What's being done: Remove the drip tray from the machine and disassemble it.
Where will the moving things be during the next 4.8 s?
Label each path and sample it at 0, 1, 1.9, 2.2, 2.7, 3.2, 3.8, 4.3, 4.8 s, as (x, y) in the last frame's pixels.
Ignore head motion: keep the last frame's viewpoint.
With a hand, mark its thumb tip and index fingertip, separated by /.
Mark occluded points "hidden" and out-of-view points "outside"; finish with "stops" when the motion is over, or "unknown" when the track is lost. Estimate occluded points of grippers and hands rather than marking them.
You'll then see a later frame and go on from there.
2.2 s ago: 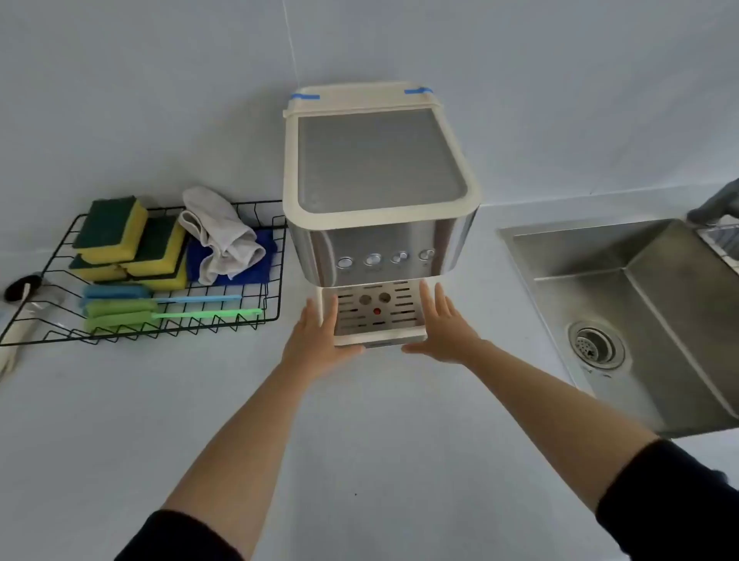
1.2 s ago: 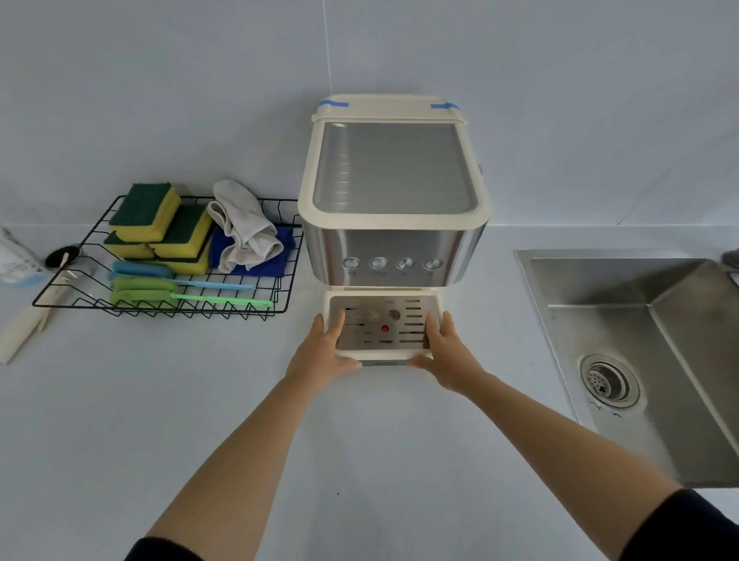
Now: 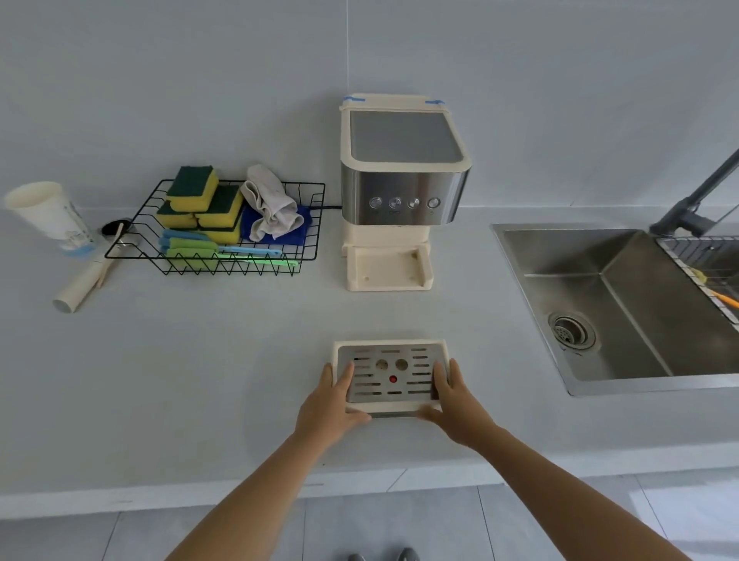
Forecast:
slotted metal drip grate: (393, 374) (394, 374) (437, 333) (472, 314) (484, 317) stops
left hand: (371, 411)/(349, 354) (387, 391)/(384, 359) (432, 349)/(428, 322) (467, 328)/(461, 305) (480, 329)/(471, 309) (478, 330)/(469, 308) (432, 326)/(416, 287) (388, 387)/(345, 330) (367, 417)/(338, 345)
right hand: (414, 408)/(434, 358) (401, 398)/(397, 364) (447, 360)/(443, 329) (482, 337)/(475, 308) (495, 334)/(487, 308) (494, 335)/(488, 310) (462, 336)/(460, 289) (422, 390)/(439, 319) (413, 419)/(441, 337)

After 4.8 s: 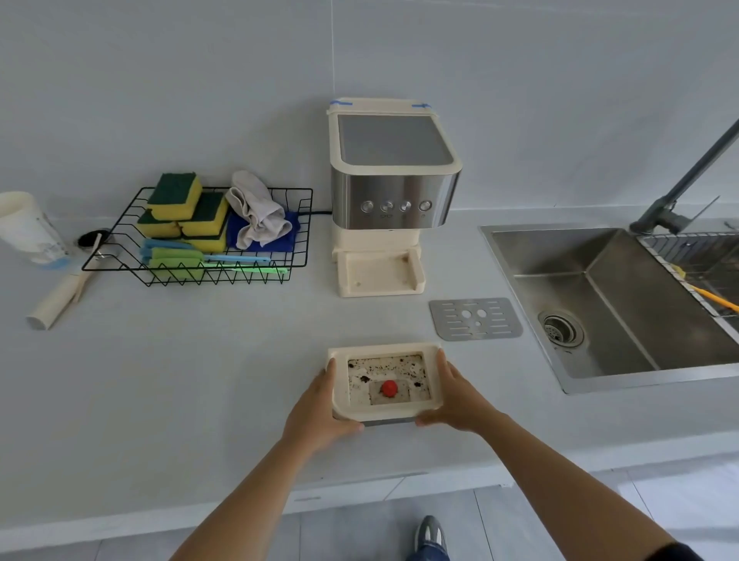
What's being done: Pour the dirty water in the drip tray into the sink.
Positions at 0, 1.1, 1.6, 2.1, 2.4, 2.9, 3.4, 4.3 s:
cream plastic drip tray: (387, 383) (546, 299) (645, 276) (637, 260) (636, 255) (645, 246) (632, 250) (637, 277)
left hand: (365, 426)/(332, 353) (525, 329)/(495, 259) (628, 306)/(587, 245) (623, 281)/(587, 226) (626, 273)/(596, 225) (641, 260)/(601, 226) (628, 250)/(593, 228) (622, 238)/(578, 264)
right hand: (412, 426)/(436, 341) (568, 340)/(591, 278) (673, 310)/(678, 256) (665, 288)/(672, 246) (660, 282)/(662, 248) (673, 268)/(654, 246) (659, 262)/(640, 256) (653, 261)/(656, 286)

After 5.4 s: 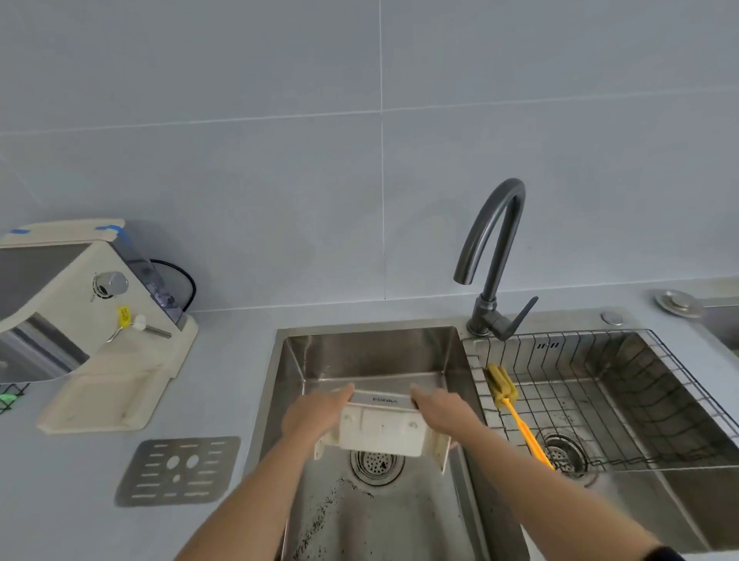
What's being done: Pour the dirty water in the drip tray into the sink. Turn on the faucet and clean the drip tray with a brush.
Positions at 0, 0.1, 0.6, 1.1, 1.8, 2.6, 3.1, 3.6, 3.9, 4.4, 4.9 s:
cream plastic drip tray: (381, 426) (380, 386) (386, 382) (387, 415) (387, 355) (406, 336) (410, 335) (410, 338) (408, 342) (405, 345) (405, 348)
left hand: (356, 379)/(341, 417) (351, 341)/(329, 373) (355, 335)/(328, 370) (355, 377)/(338, 417) (332, 328)/(331, 343) (365, 331)/(368, 333) (370, 328)/(371, 328) (371, 330)/(374, 331) (367, 337)/(371, 336) (364, 341)/(366, 341) (360, 346)/(364, 345)
right hand: (413, 387)/(420, 405) (410, 349)/(422, 375) (421, 348)/(437, 369) (425, 378)/(434, 411) (442, 338)/(445, 328) (470, 326)/(480, 308) (525, 283)/(529, 302) (511, 302)/(524, 309) (509, 318)/(535, 315) (512, 326)/(535, 320) (514, 323)/(530, 319)

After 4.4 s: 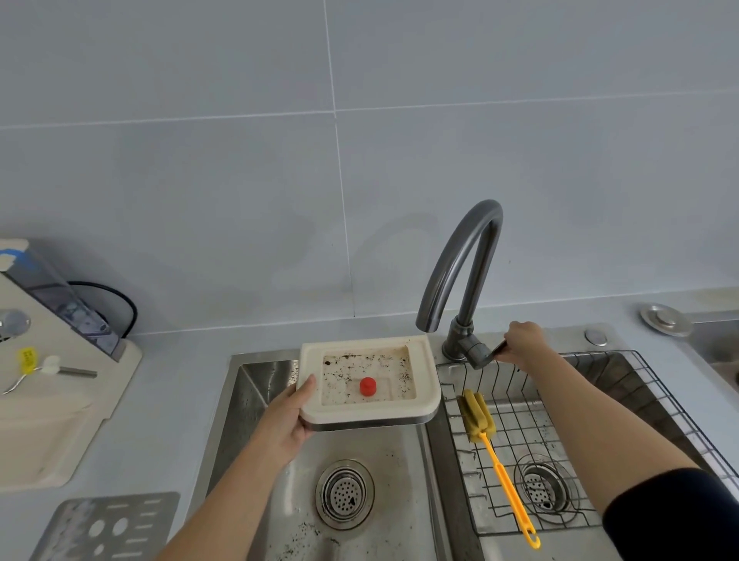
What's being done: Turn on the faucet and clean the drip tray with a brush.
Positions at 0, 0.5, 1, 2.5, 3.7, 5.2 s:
cream plastic drip tray: (368, 382) (367, 386) (366, 393) (379, 426) (433, 401) (408, 395)
yellow sponge brush with orange handle: (495, 460) (495, 460) (495, 460) (498, 428) (437, 413) (429, 429)
left hand: (319, 380)/(324, 377) (315, 386)/(321, 383) (315, 392)/(321, 388) (327, 420)/(332, 414) (379, 388)/(387, 387) (362, 383)/(361, 372)
right hand: (490, 352)/(513, 348) (492, 349)/(508, 343) (508, 331)/(497, 342) (521, 466)/(507, 439) (450, 433)/(434, 399) (463, 440)/(433, 416)

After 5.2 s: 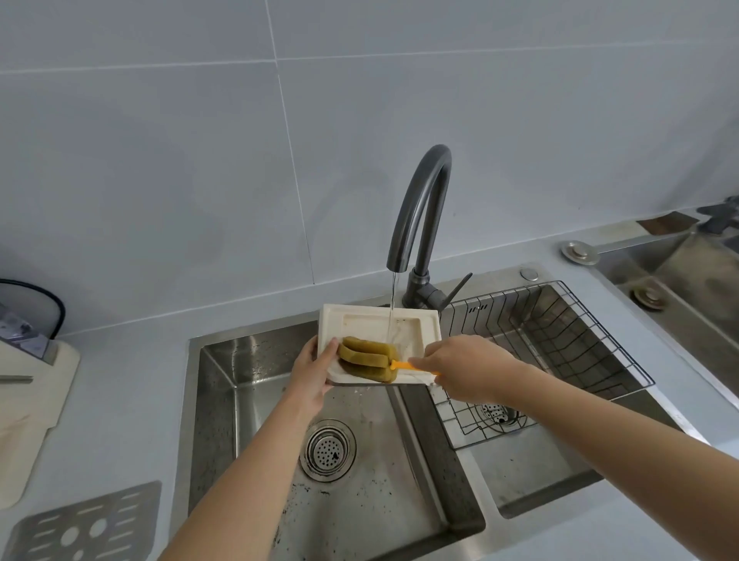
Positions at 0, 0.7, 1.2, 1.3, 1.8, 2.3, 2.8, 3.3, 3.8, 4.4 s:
cream plastic drip tray: (380, 344) (358, 348) (343, 350) (344, 351) (391, 355) (413, 353) (371, 340) (355, 332) (372, 314) (416, 296)
yellow sponge brush with orange handle: (406, 365) (419, 351) (432, 338) (434, 327) (426, 330) (451, 324) (456, 339) (443, 348) (444, 341) (456, 345)
left hand: (336, 339)/(332, 331) (314, 342)/(306, 331) (302, 347)/(294, 337) (302, 346)/(295, 337) (338, 333)/(348, 328) (367, 336)/(368, 326) (332, 339)/(324, 321) (316, 329)/(307, 318) (337, 312)/(327, 305) (375, 296)/(369, 294)
right hand: (437, 368)/(407, 355) (450, 334)/(404, 330) (460, 326)/(428, 325) (462, 318)/(424, 311) (474, 347)/(429, 335) (477, 320)/(439, 304) (476, 344)/(457, 331) (468, 350)/(454, 351) (451, 344)/(430, 330) (477, 365)/(446, 341)

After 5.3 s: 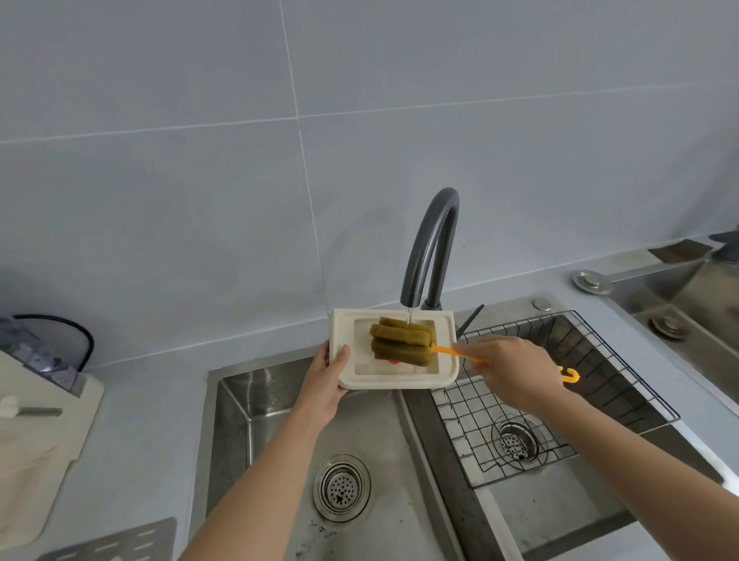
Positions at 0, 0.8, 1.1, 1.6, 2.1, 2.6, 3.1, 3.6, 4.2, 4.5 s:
cream plastic drip tray: (394, 349) (396, 344) (379, 348) (357, 357) (357, 358) (345, 359) (367, 366) (370, 370) (374, 376) (380, 380)
yellow sponge brush with orange handle: (456, 352) (442, 350) (441, 349) (450, 343) (442, 361) (512, 357) (539, 403) (481, 405) (479, 422) (485, 428)
left hand: (350, 346)/(347, 333) (349, 338)/(348, 327) (331, 343)/(330, 331) (312, 355)/(310, 344) (315, 355)/(307, 341) (298, 361)/(299, 356) (318, 366)/(325, 365) (319, 368)/(325, 366) (325, 374)/(330, 372) (329, 377)/(334, 378)
right hand: (473, 348)/(445, 333) (473, 341)/(432, 334) (472, 336)/(426, 329) (477, 336)/(432, 323) (465, 358)/(447, 351) (537, 353)/(493, 344) (559, 416)/(539, 403) (494, 420)/(483, 404) (470, 427)/(477, 400) (437, 413)/(455, 342)

